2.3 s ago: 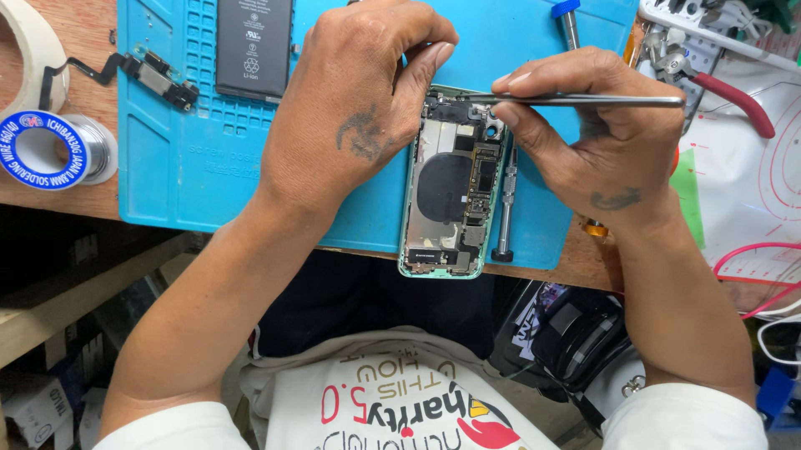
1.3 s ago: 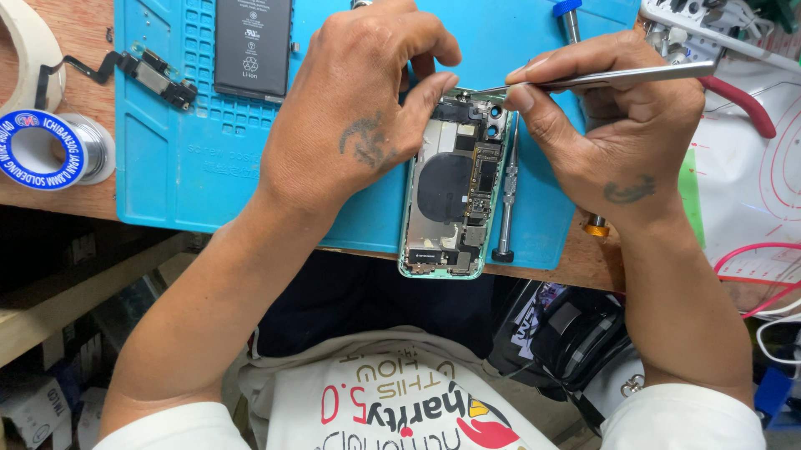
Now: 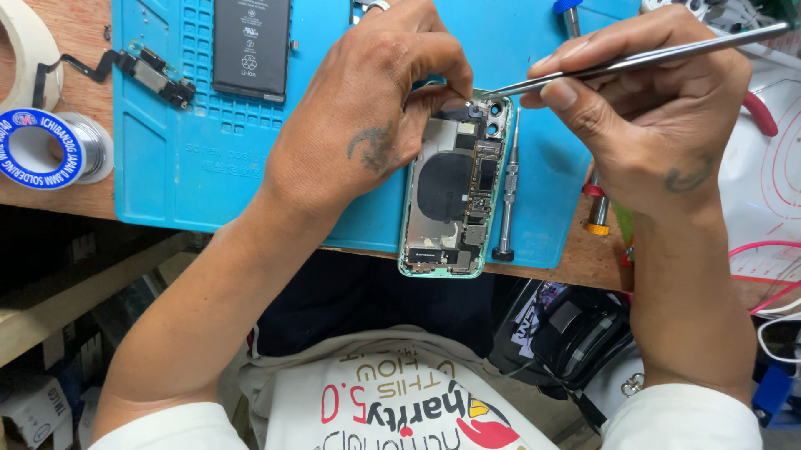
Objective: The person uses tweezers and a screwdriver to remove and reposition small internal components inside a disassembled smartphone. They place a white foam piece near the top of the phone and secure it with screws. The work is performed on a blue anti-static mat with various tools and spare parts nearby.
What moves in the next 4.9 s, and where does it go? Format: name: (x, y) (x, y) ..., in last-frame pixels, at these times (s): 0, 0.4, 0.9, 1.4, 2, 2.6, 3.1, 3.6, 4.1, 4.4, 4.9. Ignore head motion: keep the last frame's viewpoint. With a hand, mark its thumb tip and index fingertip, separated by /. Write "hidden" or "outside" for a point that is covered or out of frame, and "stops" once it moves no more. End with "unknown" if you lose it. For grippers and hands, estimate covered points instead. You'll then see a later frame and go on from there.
silver metal tweezers: (632, 64) (605, 91) (602, 101) (607, 86) (590, 121) (582, 127) (604, 81) (563, 104) (556, 110) (551, 113) (548, 121)
left hand: (447, 97)/(460, 89) (443, 94)/(456, 93) (439, 96)/(452, 102) (457, 98)/(452, 100) (452, 91)/(450, 86) (452, 92)/(449, 87) (448, 92)/(446, 87) (443, 88)/(429, 79) (440, 87)/(430, 85) stops
right hand: (551, 81)/(577, 66) (527, 104)/(548, 85) (521, 116)/(541, 97) (522, 108)/(553, 82) (527, 148)/(532, 127) (521, 151)/(524, 135) (521, 100)/(549, 79) (497, 111)/(525, 95) (491, 115)/(518, 99) (488, 118)/(516, 102) (480, 117)/(515, 101)

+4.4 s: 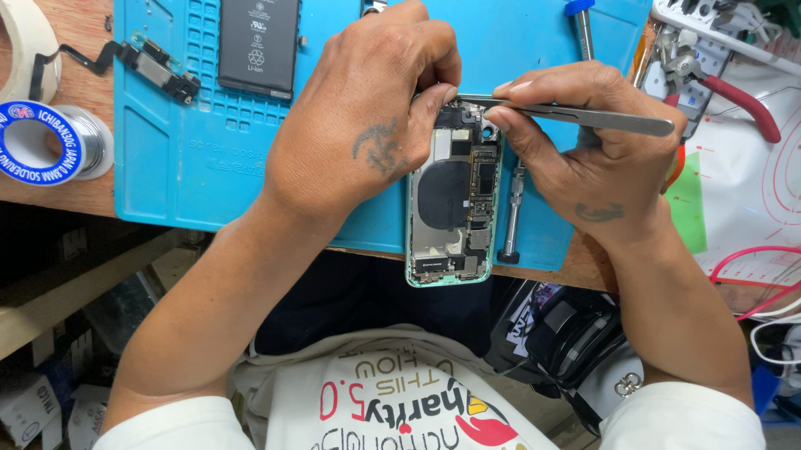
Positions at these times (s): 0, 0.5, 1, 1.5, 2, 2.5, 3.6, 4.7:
silver metal tweezers: (563, 114) (561, 121) (561, 121) (577, 115) (573, 115) (578, 113) (570, 157) (570, 157)
left hand: (448, 85)/(438, 83) (450, 87)/(440, 85) (449, 86)/(438, 85) (450, 86)/(439, 85) (449, 85)/(438, 87) (447, 86)/(439, 85) (452, 73)/(451, 70) (448, 65)/(447, 62)
right hand: (497, 117)/(527, 101) (490, 116)/(525, 100) (493, 116)/(525, 100) (503, 114)/(532, 105) (500, 112)/(523, 102) (510, 113)/(533, 100) (617, 91)/(645, 75) outside

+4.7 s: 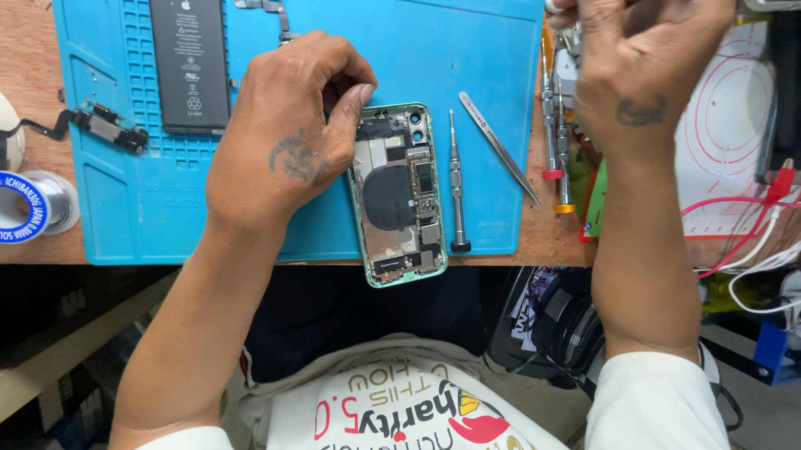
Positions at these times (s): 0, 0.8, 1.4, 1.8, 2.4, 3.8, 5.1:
precision screwdriver with blue cap: hidden (608, 6) (530, 40) (526, 42) (527, 49) (545, 81) (550, 81)
left hand: (365, 86)/(365, 84) (367, 87)/(367, 87) (413, 104)/(403, 85) (412, 105)/(401, 93) (408, 102)/(402, 92) (408, 104)/(390, 101) (414, 108)/(398, 102)
right hand: outside outside (553, 32)/(557, 39) (546, 34)/(556, 38) (546, 40)/(561, 39) (538, 92)/(603, 48) (541, 94)/(618, 34)

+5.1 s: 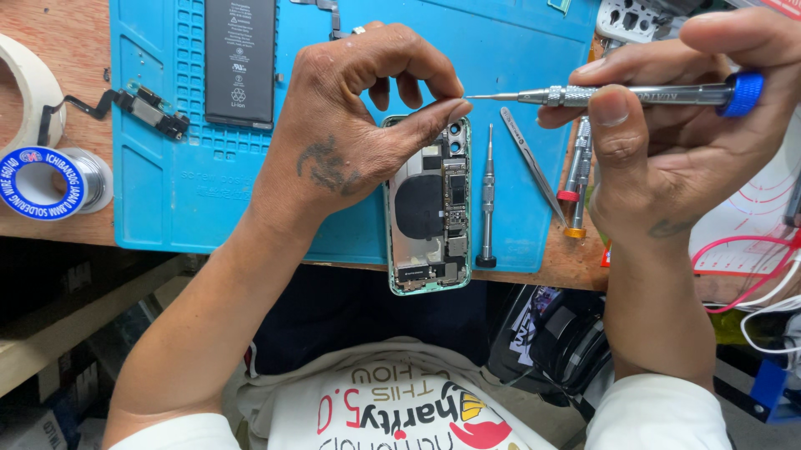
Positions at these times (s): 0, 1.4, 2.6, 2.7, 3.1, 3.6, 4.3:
precision screwdriver with blue cap: (611, 96) (608, 97) (603, 105) (603, 105) (600, 107) (597, 107) (524, 128)
left hand: (467, 113)/(451, 106) (467, 113)/(452, 106) (464, 114)/(448, 107) (464, 114)/(448, 107) (461, 116)/(444, 109) (458, 119)/(437, 103) (403, 106)/(393, 97)
right hand: (604, 110)/(700, 55) (597, 109)/(690, 63) (588, 119)/(683, 73) (588, 119)/(683, 73) (585, 117)/(676, 76) (583, 121)/(676, 74) (506, 126)/(569, 95)

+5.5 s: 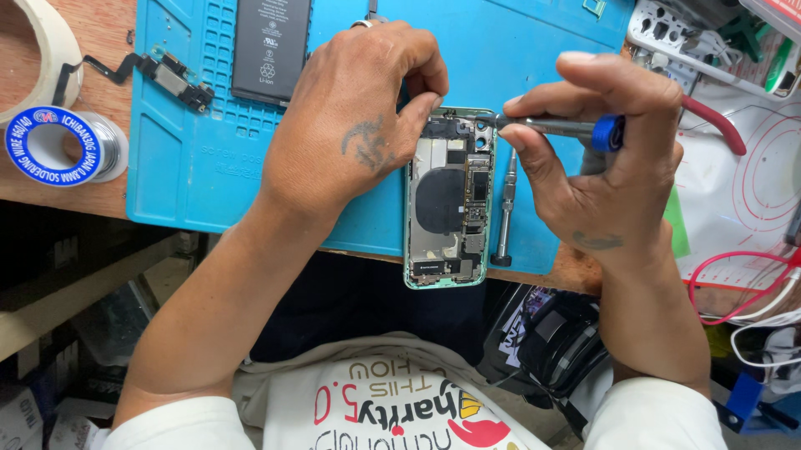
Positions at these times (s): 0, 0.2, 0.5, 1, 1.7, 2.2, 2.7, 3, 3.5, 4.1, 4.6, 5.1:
silver metal tweezers: (571, 160) (571, 160) (571, 160) (571, 160) (571, 160) (571, 160) (571, 160) (571, 160) (571, 160) (655, 98) (592, 110) (591, 108)
precision screwdriver with blue cap: (543, 126) (529, 120) (515, 123) (512, 107) (509, 108) (513, 105) (516, 103) (508, 102) (507, 96) (502, 90) stops
left hand: (434, 98)/(428, 91) (435, 97)/(427, 89) (437, 99)/(429, 90) (437, 98)/(430, 89) (448, 114)/(430, 99) (440, 111)/(430, 103) (465, 118)/(479, 88) (496, 123)/(501, 94) (492, 116)/(497, 85) (490, 110)/(499, 78) (494, 111)/(496, 87) (499, 107)/(497, 90)
right hand: (509, 125)/(586, 84) (502, 124)/(573, 71) (493, 128)/(548, 70) (498, 130)/(556, 63) (499, 122)/(543, 54) (506, 133)/(562, 56) (513, 136)/(565, 58) (537, 135)/(581, 47) (570, 191)/(594, 148) (603, 102)/(630, 88) (537, 115)/(581, 101) (534, 106)/(578, 97)

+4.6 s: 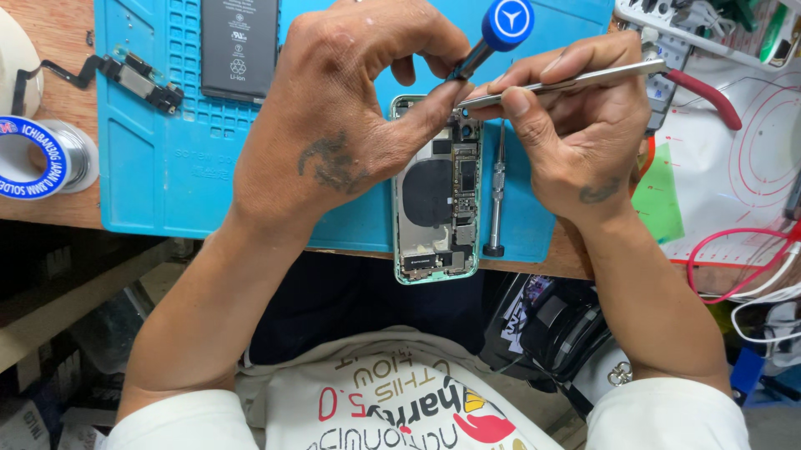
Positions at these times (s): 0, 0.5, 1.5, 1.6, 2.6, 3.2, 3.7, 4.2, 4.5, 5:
precision screwdriver with blue cap: (466, 67) (467, 67) (457, 67) (454, 70) (461, 69) (459, 65) (457, 67) (457, 64) (449, 60) (448, 71)
left hand: (462, 90)/(462, 64) (468, 86)/(464, 68) (457, 87)/(459, 70) (452, 88)/(460, 65) (453, 91)/(466, 61) (452, 91)/(463, 59) (467, 80)/(459, 65) (455, 85)/(469, 65) (452, 77)/(464, 37) (456, 85)/(455, 71)
right hand: (514, 94)/(559, 76) (510, 85)/(556, 73) (519, 78)/(567, 69) (516, 79)/(566, 70) (501, 88)/(552, 75) (499, 87)/(547, 78) (494, 88)/(546, 76) (495, 86)/(546, 73) (498, 86)/(547, 73) (492, 90)/(545, 74)

